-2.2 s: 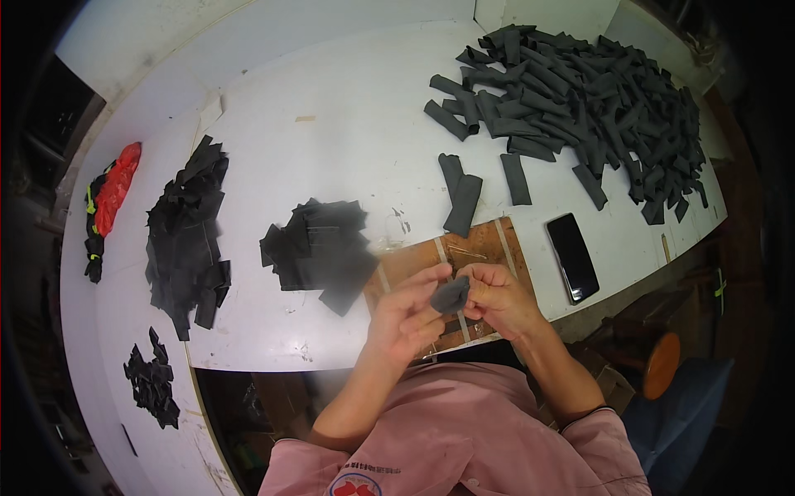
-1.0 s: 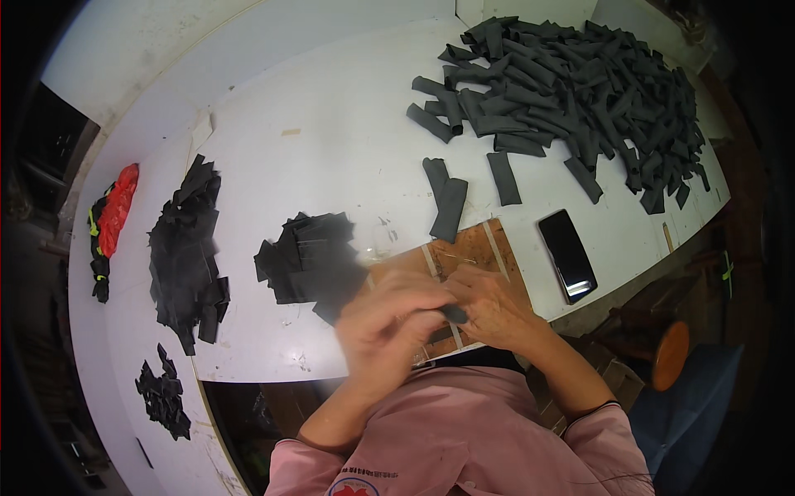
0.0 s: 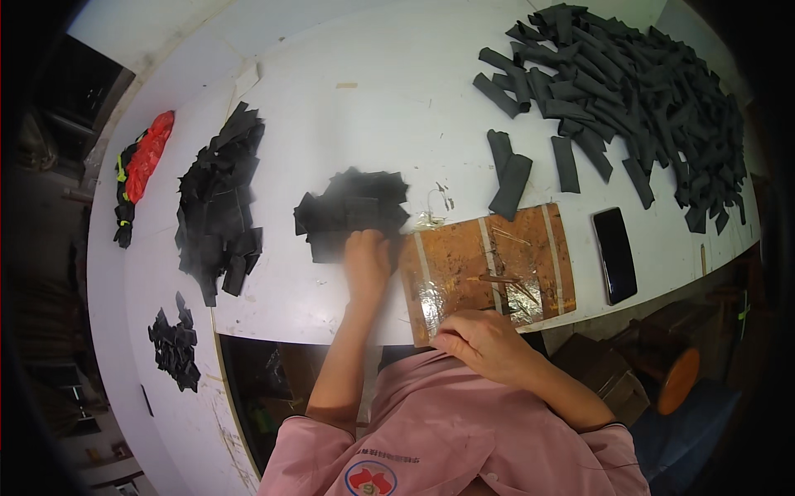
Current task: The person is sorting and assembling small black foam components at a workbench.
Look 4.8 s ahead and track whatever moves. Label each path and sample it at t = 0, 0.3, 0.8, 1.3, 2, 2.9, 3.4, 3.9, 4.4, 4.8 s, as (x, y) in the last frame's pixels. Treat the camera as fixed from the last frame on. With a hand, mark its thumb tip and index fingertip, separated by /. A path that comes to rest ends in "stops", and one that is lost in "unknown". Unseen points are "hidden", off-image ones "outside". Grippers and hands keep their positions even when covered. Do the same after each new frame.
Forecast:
dark grey fabric sleeve: (393, 248) (403, 253) (384, 286) (378, 306) (365, 297) (449, 345) (518, 341) (502, 273) (498, 279) (515, 275)
left hand: (381, 239)/(377, 237) (380, 262)/(375, 264) (353, 248)/(372, 238) (374, 294)/(376, 286) (374, 288)/(369, 269) (451, 342)/(454, 319) (468, 273)/(505, 258) (474, 260)/(479, 225) (482, 280)/(480, 256) (524, 299)/(525, 282)
right hand: (439, 346)/(449, 340) (421, 291)/(438, 265) (413, 280)/(420, 272) (403, 299)/(407, 288) (412, 274)/(408, 267) (467, 332)/(478, 326) (530, 268)/(530, 285) (500, 252)/(500, 260) (498, 291)/(513, 279) (503, 290)/(504, 279)

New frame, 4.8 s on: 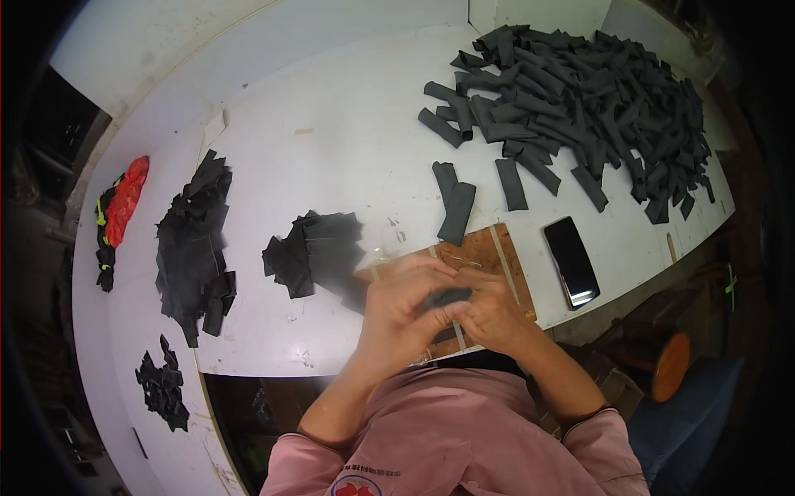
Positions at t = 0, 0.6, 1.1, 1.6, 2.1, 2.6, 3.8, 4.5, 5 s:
dark grey fabric sleeve: (447, 298) (447, 300) (446, 297) (419, 304) (608, 94) hidden hidden hidden hidden
dark grey fabric sleeve: (353, 294) (353, 294) (353, 294) (353, 294) (353, 294) (353, 294) (388, 345) (381, 341) (367, 361)
left hand: (465, 319)/(464, 303) (441, 314)/(451, 291) (455, 310)/(454, 294) (389, 306)/(397, 294) (484, 334)/(506, 338) (524, 381)/(528, 394) (332, 305)/(349, 300) (356, 338)/(352, 340) (332, 342)/(350, 333)
right hand: (452, 312)/(451, 302) (453, 307)/(446, 297) (446, 309)/(447, 303) (434, 317)/(453, 309) (541, 205)/(511, 191) (346, 425)/(355, 417) (392, 335)/(383, 317) (369, 366)/(371, 330) (379, 353)/(381, 345)

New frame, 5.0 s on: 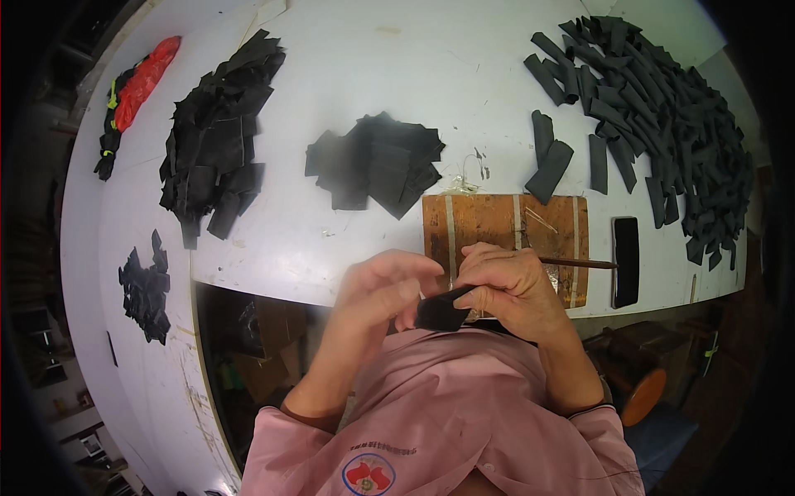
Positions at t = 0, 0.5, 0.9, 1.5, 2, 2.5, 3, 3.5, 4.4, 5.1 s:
dark grey fabric sleeve: (443, 310) (448, 325) (454, 311) (455, 320) (449, 244) (441, 243) (474, 284) (544, 310) (577, 271) (569, 267)
left hand: (413, 280)/(428, 271) (427, 313)/(432, 308) (429, 306)/(432, 294) (425, 310)/(431, 304) (425, 278)/(425, 278) (417, 276)/(414, 250) (421, 293)/(427, 271) (493, 310)/(483, 298) (545, 274)/(544, 227) (559, 282)/(561, 254)
right hand: (459, 303)/(462, 293) (454, 316)/(453, 307) (457, 300)/(459, 294) (453, 310)/(449, 304) (447, 288)/(453, 273) (446, 268)/(446, 261) (452, 264)/(445, 278) (525, 310)/(528, 312) (546, 239)/(544, 257) (536, 276)/(549, 261)

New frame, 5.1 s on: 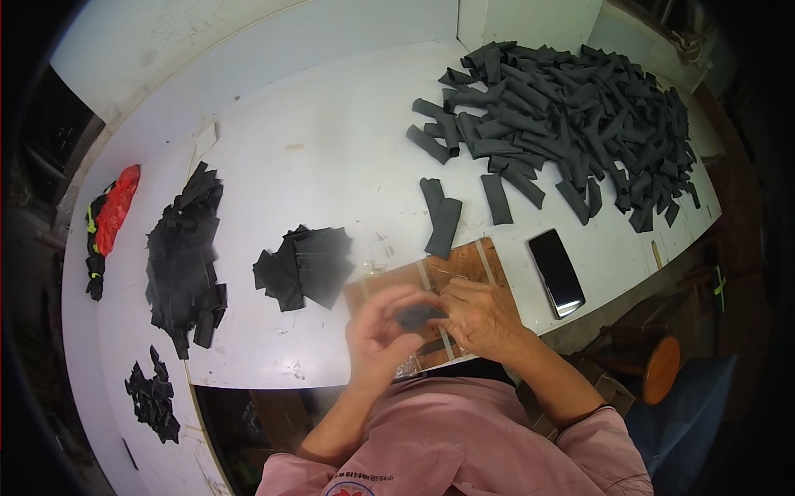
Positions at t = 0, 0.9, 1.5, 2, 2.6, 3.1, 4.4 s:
dark grey fabric sleeve: hidden hidden (268, 268) (359, 347) (376, 376) (352, 328) (408, 365)
left hand: (422, 330)/(419, 308) (378, 313)/(392, 309) (266, 274)/(259, 278) (347, 341)/(329, 331) (352, 360)/(352, 354) (347, 348)/(341, 345) (391, 359)/(393, 347)
right hand: (435, 326)/(442, 310) (425, 331)/(440, 319) (469, 303)/(460, 306) (346, 339)/(356, 318) (379, 372)/(378, 364) (361, 346)/(360, 338) (417, 355)/(422, 352)

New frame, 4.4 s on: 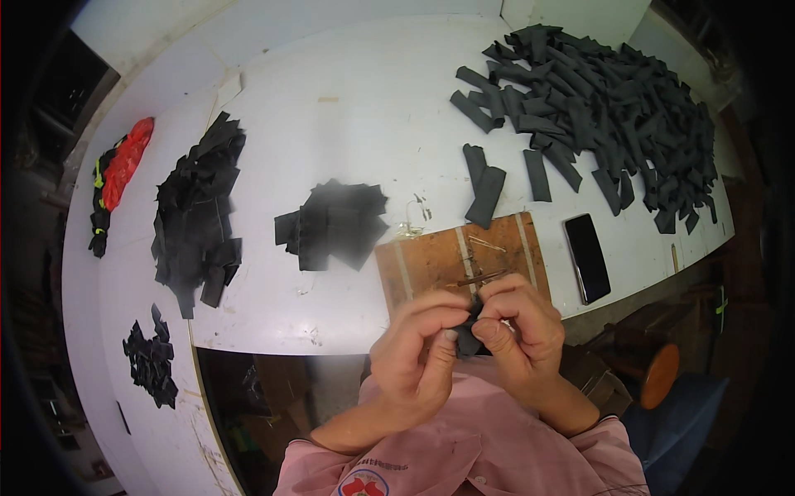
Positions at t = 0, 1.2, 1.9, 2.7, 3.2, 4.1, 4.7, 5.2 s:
dark grey fabric sleeve: (470, 332) (489, 276) (490, 277) (483, 286) (467, 286) hidden hidden hidden
dark grey fabric sleeve: (313, 242) (313, 242) (313, 242) (313, 242) (313, 242) (319, 243) (308, 231) (399, 333)
left hand: (450, 325)/(454, 311) (476, 281)/(476, 264) (504, 293)/(504, 273) (482, 289)/(489, 268) (450, 280)/(454, 275) (308, 227)/(297, 217) (290, 229)/(285, 229) (334, 300)/(366, 284)
right hand: (481, 322)/(486, 319) (491, 246)/(489, 256) (483, 291)/(482, 275) (476, 301)/(482, 282) (466, 304)/(486, 295) (432, 339)/(438, 334) (385, 314)/(395, 290) (408, 322)/(412, 319)

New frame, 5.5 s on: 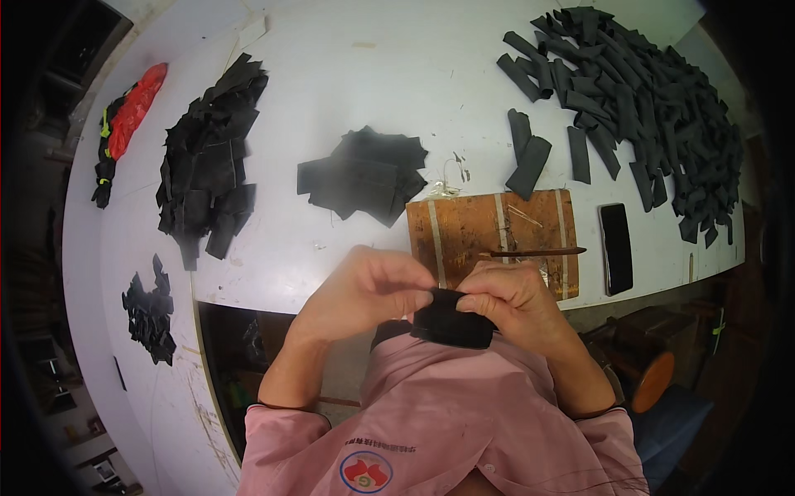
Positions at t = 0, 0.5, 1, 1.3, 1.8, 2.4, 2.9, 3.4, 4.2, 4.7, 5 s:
dark grey fabric sleeve: (452, 320) (481, 272) (500, 259) (505, 246) (516, 300) (554, 312) (559, 341) (567, 292) (562, 306) (563, 301) (591, 293)
left hand: (427, 299)/(433, 286) (460, 307)/(461, 297) (479, 311)/(480, 280) (471, 288)/(469, 271) (491, 307)/(490, 266) (515, 310)/(508, 260) (521, 320)/(536, 256) (514, 313)/(515, 289) (517, 330)/(531, 276) (514, 310)/(505, 272) (544, 311)/(555, 231)
right hand: (461, 305)/(463, 298) (476, 303)/(478, 293) (495, 307)/(491, 310) (496, 289)/(495, 300) (516, 297)/(519, 299) (549, 291)/(549, 301) (551, 314)/(554, 315) (537, 322)/(568, 311) (558, 304)/(557, 299) (558, 296)/(564, 292) (585, 261)/(576, 267)

